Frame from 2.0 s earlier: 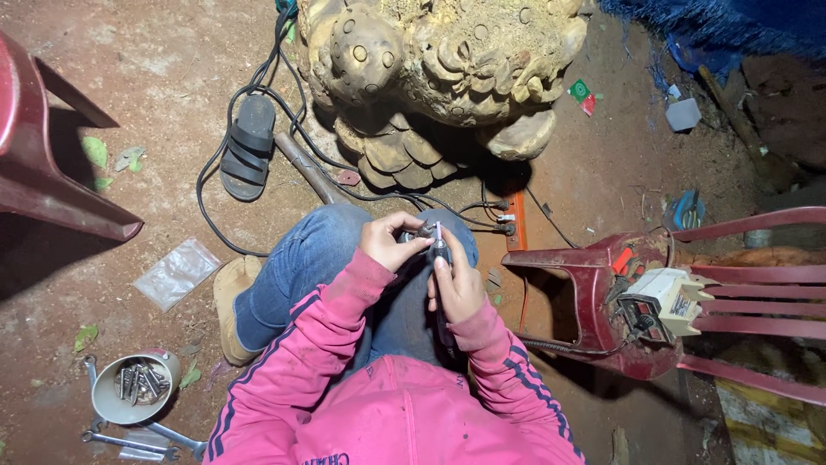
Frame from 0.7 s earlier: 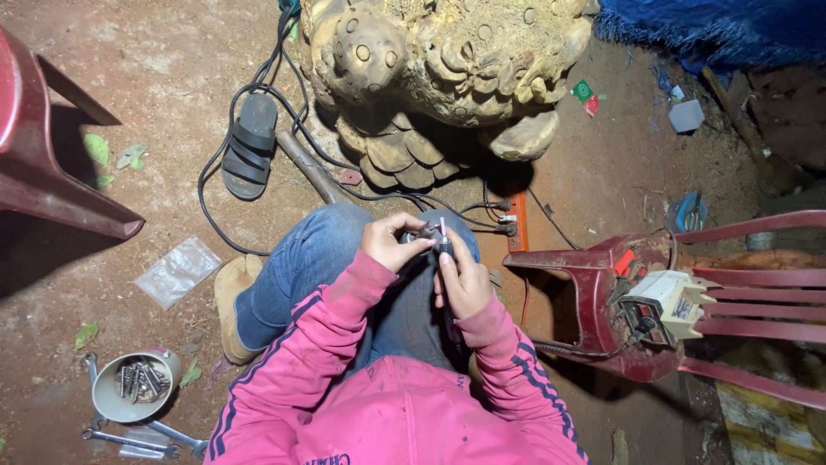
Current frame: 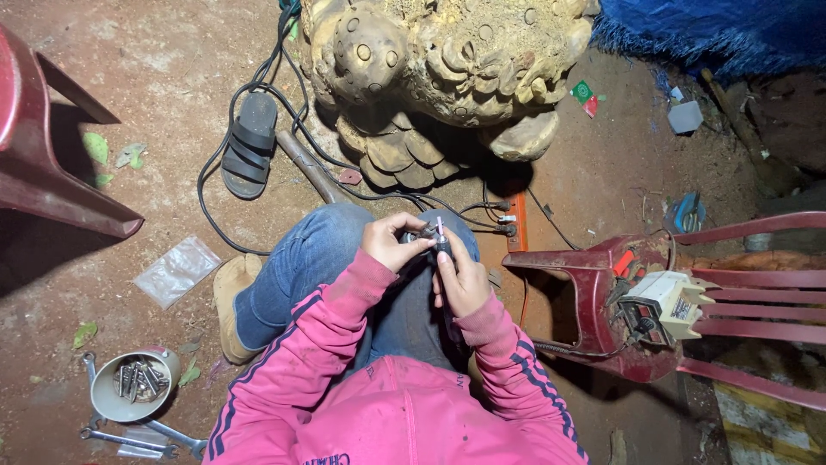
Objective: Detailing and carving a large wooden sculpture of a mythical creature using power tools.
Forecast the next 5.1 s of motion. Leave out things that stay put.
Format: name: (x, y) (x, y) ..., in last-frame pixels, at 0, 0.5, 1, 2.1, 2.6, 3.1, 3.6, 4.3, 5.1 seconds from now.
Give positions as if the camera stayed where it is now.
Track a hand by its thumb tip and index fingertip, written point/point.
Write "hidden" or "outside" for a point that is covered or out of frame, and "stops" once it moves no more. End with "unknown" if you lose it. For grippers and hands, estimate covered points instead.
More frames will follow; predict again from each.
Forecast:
black rotary handpiece with pink tip: (445, 284) (448, 282) (447, 282) (448, 281) (449, 281) (446, 284) (441, 286) (441, 286) (463, 302)
right hand: (445, 258)/(437, 230) (447, 254)/(439, 226) (447, 254)/(437, 229) (449, 254)/(437, 230) (449, 254)/(437, 231) (446, 257)/(435, 230) (440, 259)/(432, 232) (442, 260)/(434, 232) (471, 267)/(463, 236)

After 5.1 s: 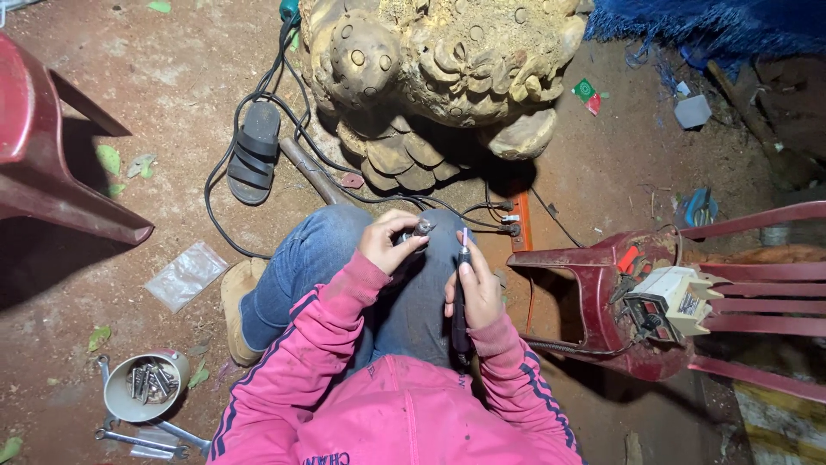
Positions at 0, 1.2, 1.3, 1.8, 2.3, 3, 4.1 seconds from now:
black rotary handpiece with pink tip: (461, 300) (461, 307) (462, 307) (463, 309) (459, 308) (454, 309) (443, 292)
right hand: (467, 265)/(459, 235) (466, 275)/(458, 245) (467, 275)/(458, 246) (469, 276)/(459, 247) (465, 277)/(455, 248) (457, 279)/(446, 250) (441, 267)/(431, 239)

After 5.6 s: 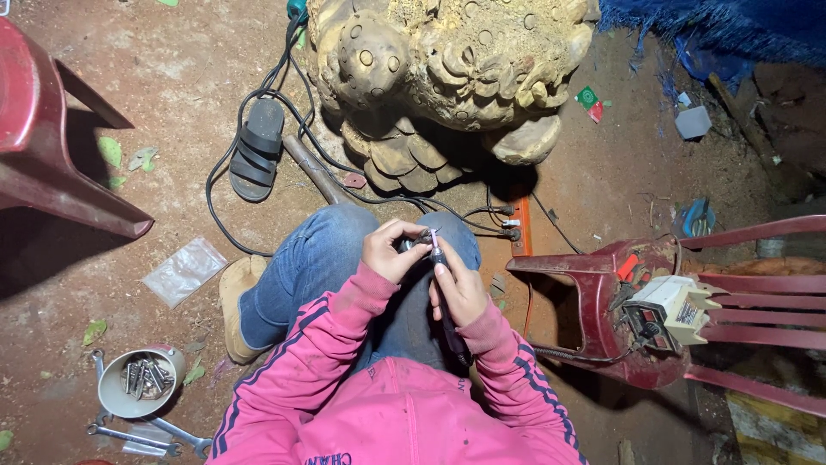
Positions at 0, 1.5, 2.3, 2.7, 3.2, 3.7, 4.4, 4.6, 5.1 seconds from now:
black rotary handpiece with pink tip: (444, 292) (445, 294) (444, 294) (443, 295) (444, 295) (443, 294) (456, 309) (459, 309) (446, 298)
left hand: (431, 248)/(426, 233) (433, 247)/(426, 233) (433, 248)/(426, 234) (432, 247)/(425, 233) (434, 247)/(426, 232) (433, 247)/(425, 233) (427, 243)/(422, 213) (434, 258)/(425, 222) (421, 239)/(431, 230)
right hand: (443, 269)/(433, 239) (446, 270)/(439, 240) (444, 268)/(434, 240) (444, 268)/(435, 241) (445, 267)/(437, 239) (445, 268)/(437, 239) (461, 278)/(451, 246) (465, 279)/(453, 248) (447, 271)/(437, 239)

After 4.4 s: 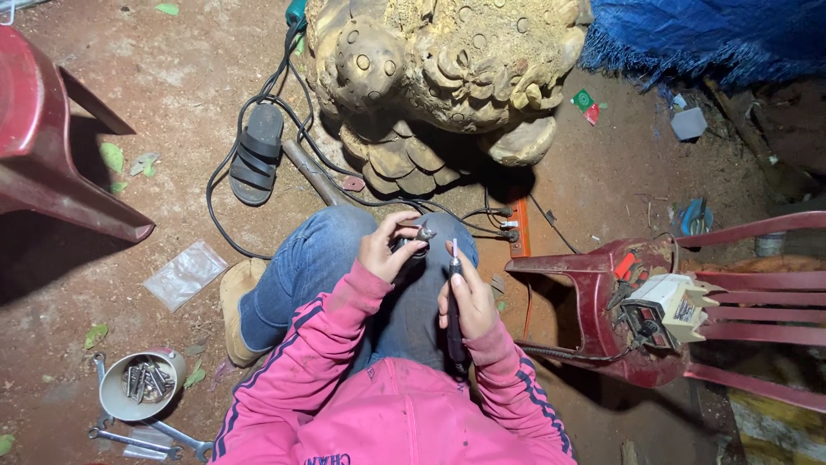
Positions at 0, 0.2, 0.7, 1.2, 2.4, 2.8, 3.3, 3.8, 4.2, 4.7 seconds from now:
black rotary handpiece with pink tip: (454, 307) (457, 308) (444, 298) (441, 291) (438, 291) (439, 292) (450, 309) (458, 316) (471, 319) (496, 316)
green and silver die grinder: (412, 245) (412, 245) (417, 247) (416, 246) (415, 246) (416, 247) (414, 248) (409, 244) (407, 242) (407, 263)
left hand: (425, 243)/(419, 213) (432, 258)/(422, 223) (419, 239)/(428, 230) (419, 240)/(428, 232) (418, 239)/(427, 233) (419, 239)/(427, 234) (418, 239)/(425, 234) (426, 244)/(415, 236) (428, 240)/(411, 232) (470, 357)/(475, 344)
right hand: (458, 276)/(448, 245) (462, 277)/(450, 247) (444, 270)/(435, 239) (441, 266)/(435, 234) (438, 269)/(432, 236) (438, 269)/(432, 235) (453, 282)/(441, 251) (462, 286)/(449, 257) (483, 286)/(472, 260) (519, 296)/(509, 271)

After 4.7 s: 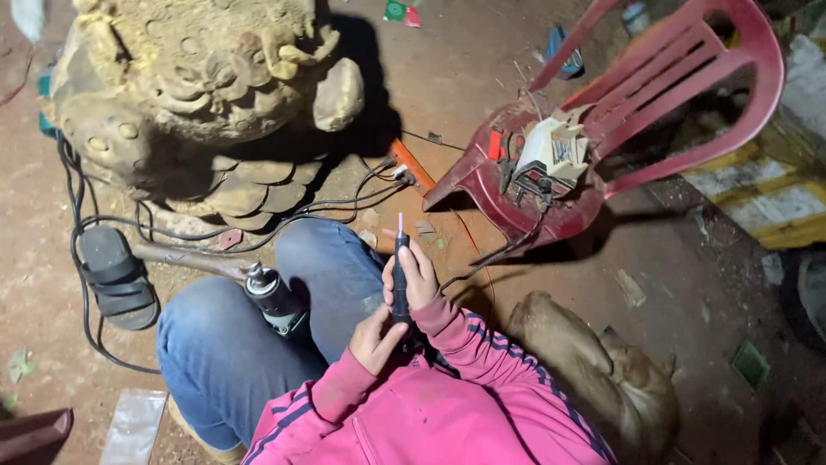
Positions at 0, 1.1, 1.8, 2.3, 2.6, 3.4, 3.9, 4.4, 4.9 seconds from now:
black rotary handpiece with pink tip: (400, 278) (569, 134) (573, 129) (615, 126) (570, 169) (623, 224) (616, 225) (574, 217) (536, 209)
green and silver die grinder: (272, 297) (272, 297) (272, 297) (265, 286) (262, 290) (254, 240) stops
left hand: (401, 328)/(403, 311) (333, 327)/(334, 318) (289, 323)/(231, 313) (291, 290)/(224, 264) (299, 276)/(254, 260) outside (191, 231)/(167, 242) (225, 244)/(209, 262) (216, 232)/(199, 232)
right hand: (403, 249)/(385, 231) (562, 150)/(572, 144) (566, 143)/(579, 139) (597, 145)/(616, 135) (553, 176)/(573, 170) (606, 225)/(620, 218) (593, 229)/(613, 208) (623, 278)/(627, 280) (515, 222)/(531, 218)

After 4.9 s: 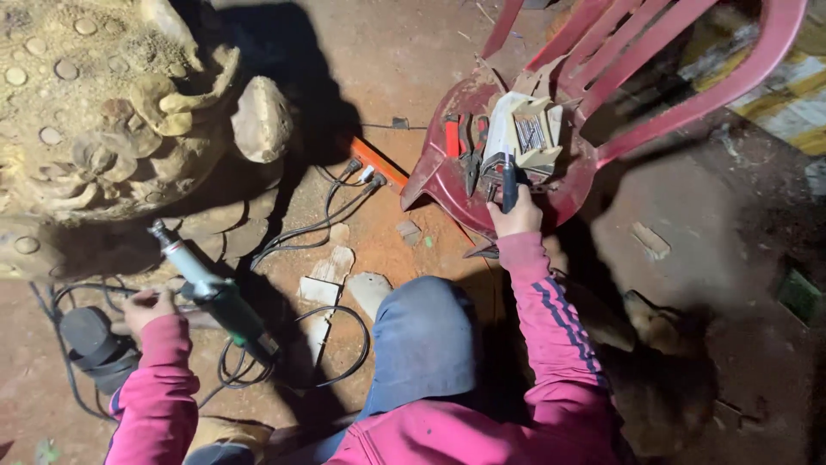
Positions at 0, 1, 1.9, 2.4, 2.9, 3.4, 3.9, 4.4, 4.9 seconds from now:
black rotary handpiece with pink tip: (508, 183) (535, 180) (511, 174) (246, 289) (271, 344) (271, 366) stops
thin metal carving bit: hidden hidden (447, 197) (242, 321) (226, 308) (245, 300) (243, 303) (236, 309) (234, 310)
left hand: (173, 279)/(154, 284) (108, 360)/(88, 353) (193, 343)/(170, 315) (256, 339)/(251, 319) (234, 324)/(223, 301) (252, 314)/(240, 296) (252, 317)/(239, 298) (249, 321)/(232, 303) (246, 320)/(229, 304)
right hand: (488, 202)/(505, 195) (518, 194)/(527, 185) (464, 190)/(486, 177) (244, 330)/(252, 317) (248, 327)/(238, 323) (229, 337)/(210, 318) (231, 348)/(209, 320) stops

